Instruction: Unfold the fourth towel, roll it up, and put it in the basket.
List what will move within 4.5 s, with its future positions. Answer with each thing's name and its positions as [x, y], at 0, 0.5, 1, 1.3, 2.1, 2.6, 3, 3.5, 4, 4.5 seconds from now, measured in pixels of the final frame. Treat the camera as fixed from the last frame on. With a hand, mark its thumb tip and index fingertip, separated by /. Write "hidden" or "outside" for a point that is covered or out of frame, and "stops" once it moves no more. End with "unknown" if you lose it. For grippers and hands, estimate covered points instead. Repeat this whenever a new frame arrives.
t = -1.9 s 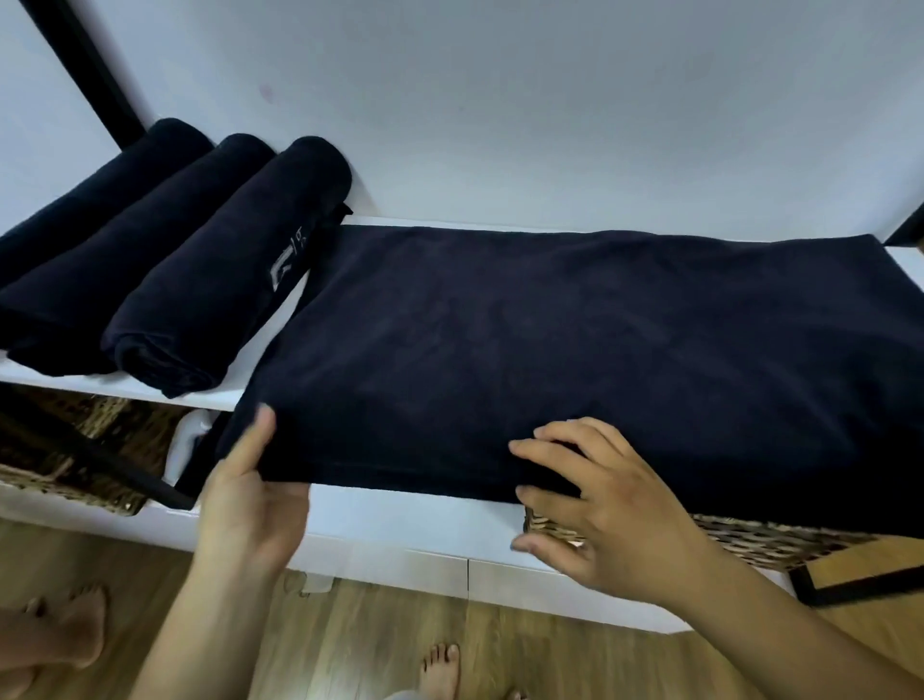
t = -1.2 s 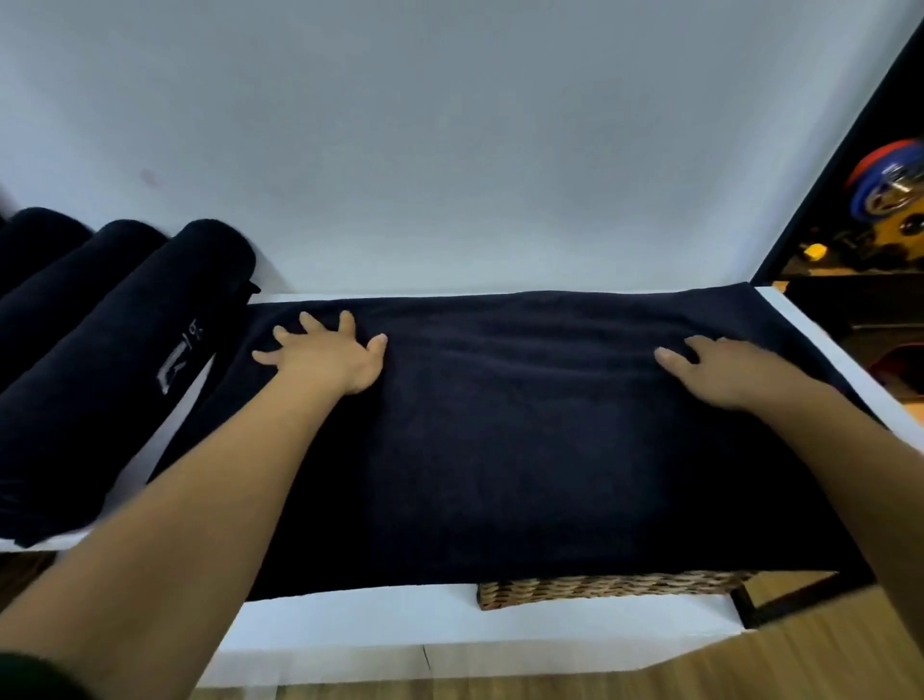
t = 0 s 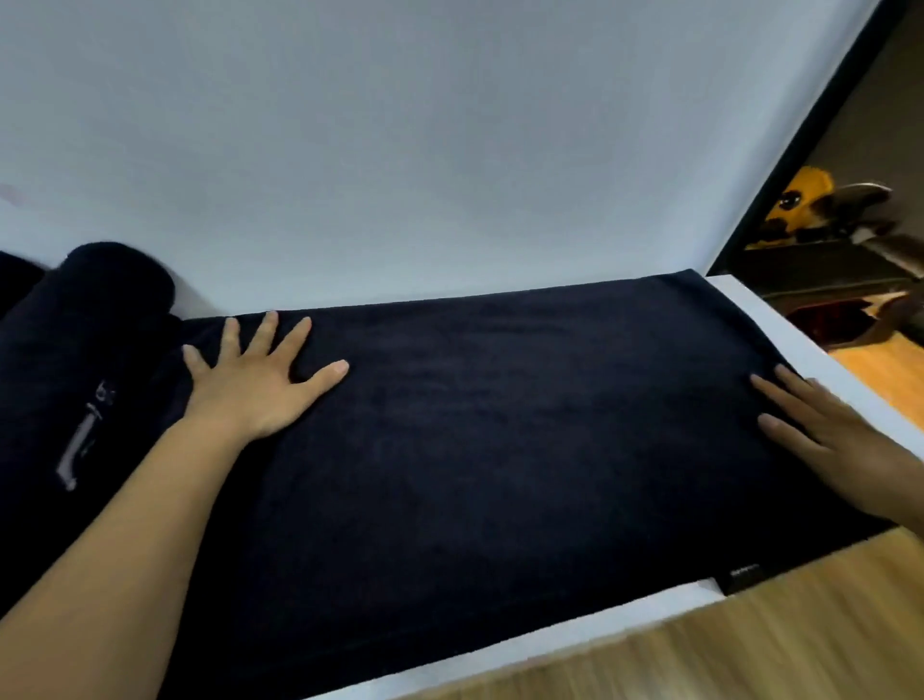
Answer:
dark navy towel: [484, 462] [483, 388] [629, 452] [634, 444] [605, 411] [614, 413] [601, 400] [608, 406] [611, 408] [651, 439]
left hand: [344, 364]/[307, 322] [684, 394]/[683, 355] [730, 340]/[729, 312] [692, 292]/[705, 287] [702, 286]/[727, 297] [700, 275]/[704, 278] [694, 294]/[685, 288] [693, 297]/[711, 308] [722, 299]/[739, 294] [907, 462]/outside
right hand: [765, 416]/[751, 376] [884, 485]/[900, 496] outside [919, 491]/outside [914, 497]/outside outside outside [908, 487]/[921, 490] outside outside

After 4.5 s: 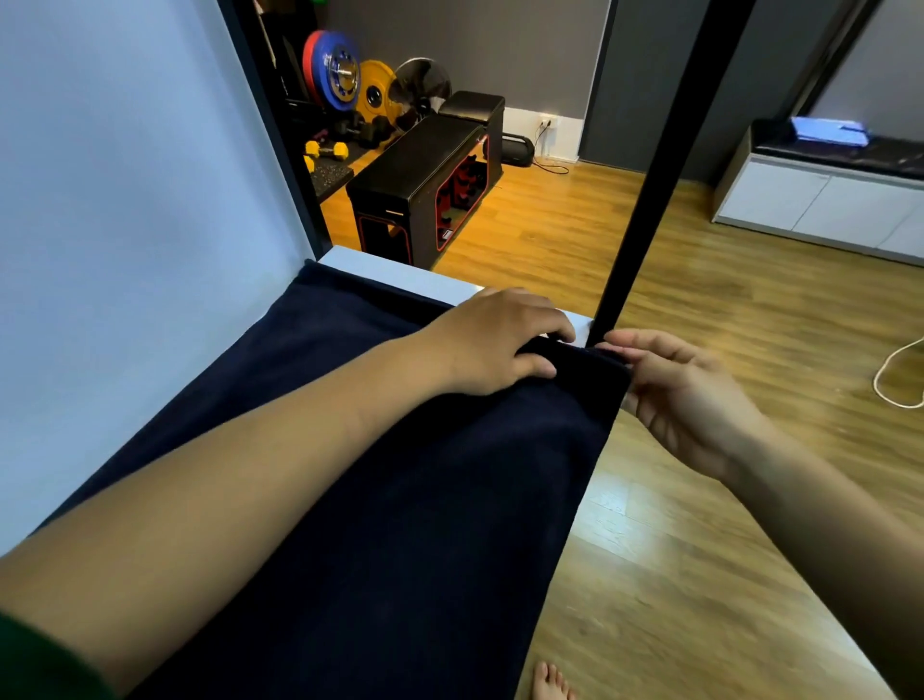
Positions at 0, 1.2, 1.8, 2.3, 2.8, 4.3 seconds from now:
dark navy towel: [375, 520] [422, 504] [376, 500] [341, 500] [312, 529] [303, 532]
left hand: [557, 362]/[571, 336] [593, 330]/[584, 339] [397, 277]/[402, 277] [327, 288]/[336, 281] [288, 323]/[294, 315] [311, 310]/[347, 295]
right hand: [619, 379]/[602, 342] [526, 484]/[518, 446] [598, 350]/[617, 321] [544, 348]/[551, 329] [577, 410]/[566, 416] [502, 403]/[528, 383]

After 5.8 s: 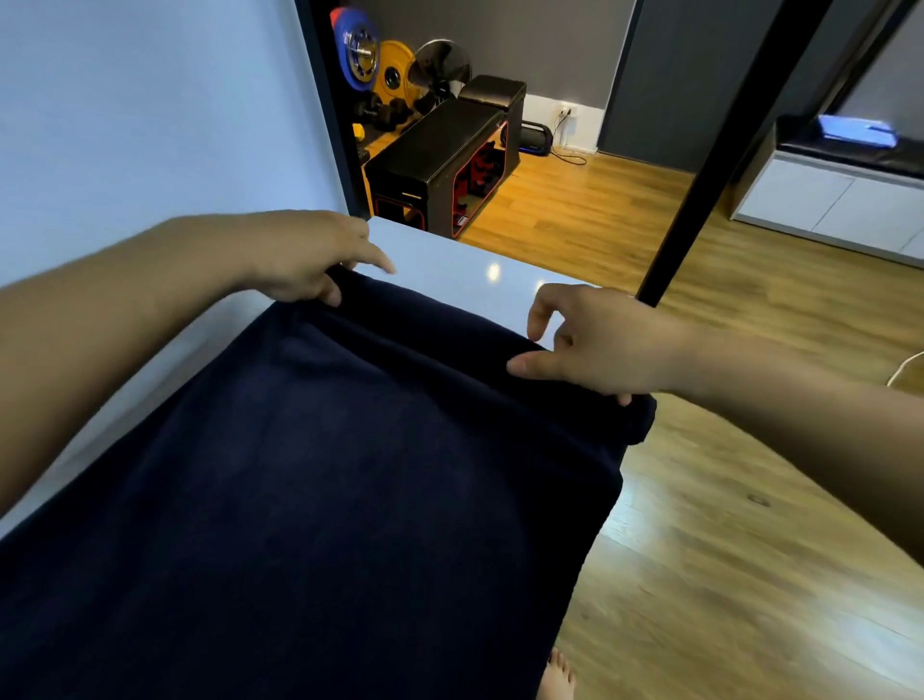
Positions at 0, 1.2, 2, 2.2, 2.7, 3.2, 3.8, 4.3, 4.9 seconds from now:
dark navy towel: [339, 491] [357, 489] [362, 449] [370, 431] [351, 450] [359, 449] [388, 438] [384, 453] [428, 394]
left hand: [340, 294]/[387, 273] [342, 256]/[365, 256] [343, 284]/[400, 286] [376, 269]/[428, 268] [323, 294]/[392, 240] [374, 314]/[401, 269] [376, 302]/[407, 246] [353, 323]/[382, 272] [364, 297]/[396, 250]
right hand: [507, 355]/[539, 343] [519, 399]/[535, 316] [469, 363]/[503, 324] [503, 325]/[533, 279] [432, 412]/[484, 329] [463, 362]/[491, 298] [475, 357]/[503, 280] [476, 376]/[467, 269] [473, 337]/[485, 236]

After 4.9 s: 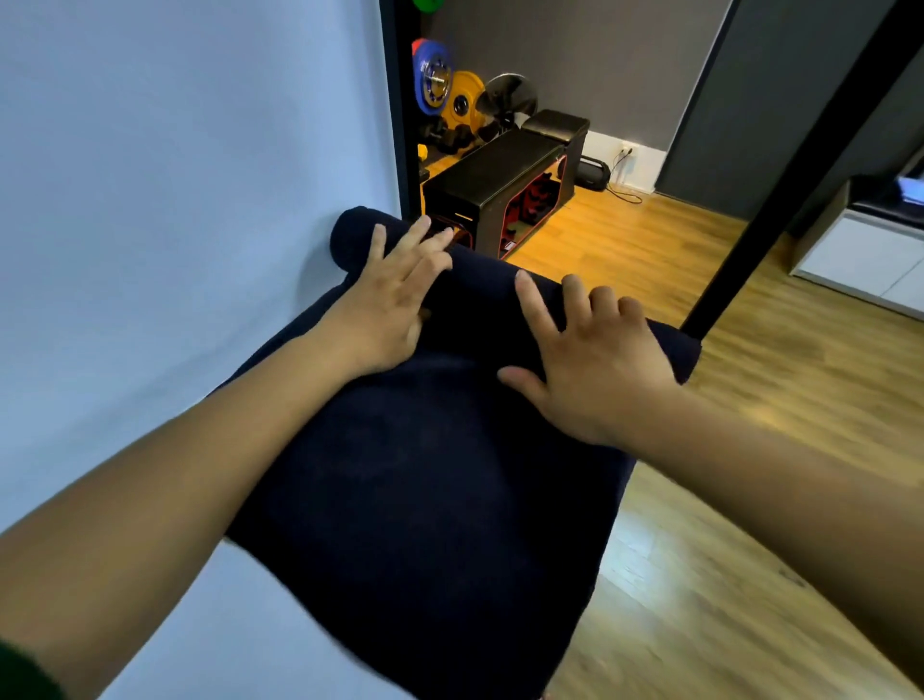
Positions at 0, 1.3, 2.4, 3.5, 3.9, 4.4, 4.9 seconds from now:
dark navy towel: [455, 411] [448, 388] [469, 351] [471, 516] [365, 587] outside hidden
left hand: [407, 312]/[444, 272] [408, 272]/[419, 250] [448, 288]/[446, 258] [451, 598]/[401, 489] outside/[293, 646] outside unknown
right hand: [505, 363]/[529, 269] [455, 433]/[486, 332] [497, 367]/[531, 283] [527, 466]/[449, 368] [389, 441]/[304, 376] outside/[153, 514] outside

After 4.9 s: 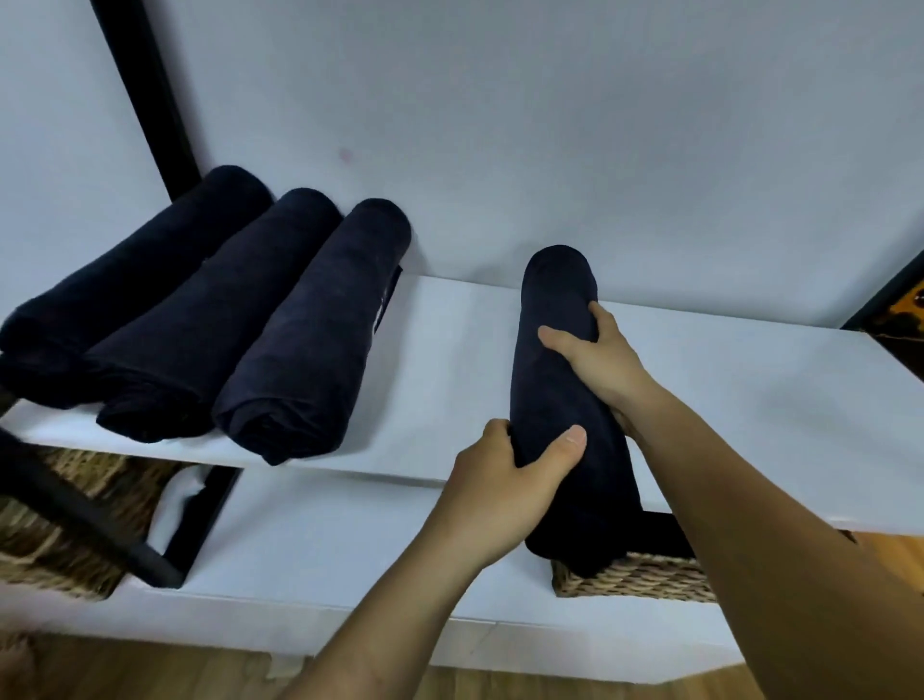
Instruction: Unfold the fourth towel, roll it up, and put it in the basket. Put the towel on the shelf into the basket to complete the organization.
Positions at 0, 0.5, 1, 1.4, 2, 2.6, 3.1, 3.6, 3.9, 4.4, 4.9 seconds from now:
dark navy towel: [566, 407] [517, 450] [453, 646] outside outside [31, 440] [70, 435] [75, 431] [67, 428] stops
rolled navy towel with logo: [318, 332] [318, 332] [318, 332] [318, 332] [318, 332] [318, 332] [318, 332] [318, 332] [318, 332] [318, 332] [284, 496]
left hand: [577, 423]/[544, 428] [494, 515]/[459, 486] outside outside outside outside outside outside outside outside/[30, 466] [119, 524]/[185, 523]
right hand: [543, 326]/[587, 300] [496, 375]/[557, 335] [442, 656]/[495, 534] outside outside outside outside/[53, 449] outside/[39, 433] outside [236, 310]/[333, 309] [69, 592]/[222, 530]

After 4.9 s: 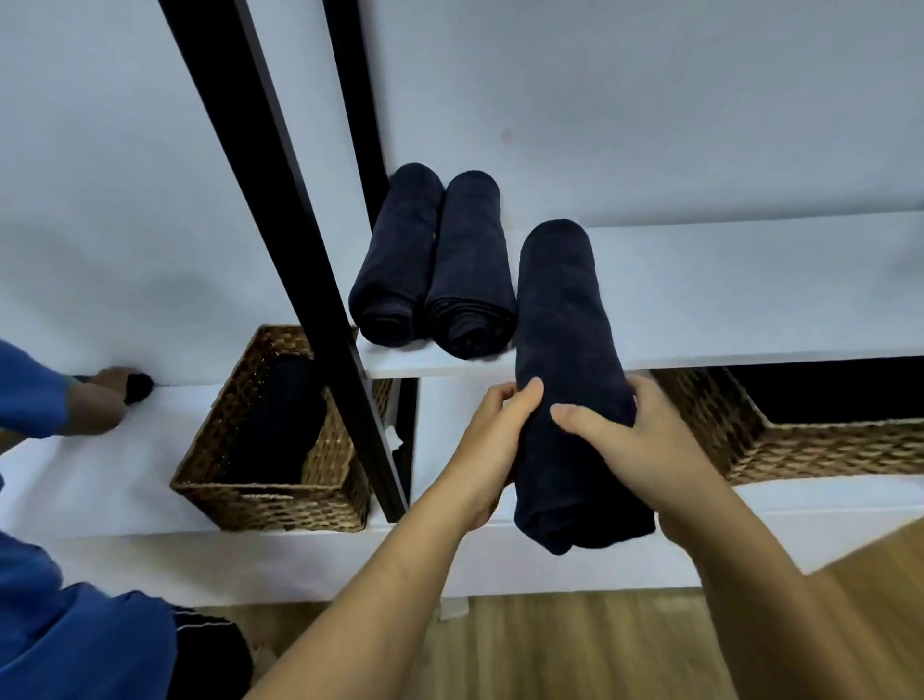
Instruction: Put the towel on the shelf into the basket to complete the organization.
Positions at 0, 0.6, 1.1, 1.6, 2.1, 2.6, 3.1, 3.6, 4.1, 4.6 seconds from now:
dark navy towel: [277, 423] [277, 423] [277, 423] [266, 415] [249, 423] [249, 423] [249, 423] [249, 423] [249, 423] hidden
rolled navy towel with logo: [573, 382] [260, 651] [282, 409] [317, 412] [320, 398] stops
rolled navy towel: [471, 264] [471, 264] [471, 264] [471, 264] [471, 264] [493, 262] [524, 434] [336, 657] [283, 470] [277, 408]
left hand: [540, 379]/[544, 393] outside/[251, 638] [234, 427]/[240, 427] [286, 461]/[281, 448] [280, 396]/[290, 395] [334, 473]/[352, 481] [485, 510]/[494, 496] outside [205, 469]/[251, 477] [214, 405]/[202, 394]
right hand: [554, 407]/[591, 382] outside/[249, 683] [244, 437]/[298, 404] [294, 465]/[332, 441] [270, 430]/[285, 408] [437, 277]/[504, 273] [496, 595]/[555, 497] outside [216, 522]/[262, 472] [206, 441]/[272, 409]

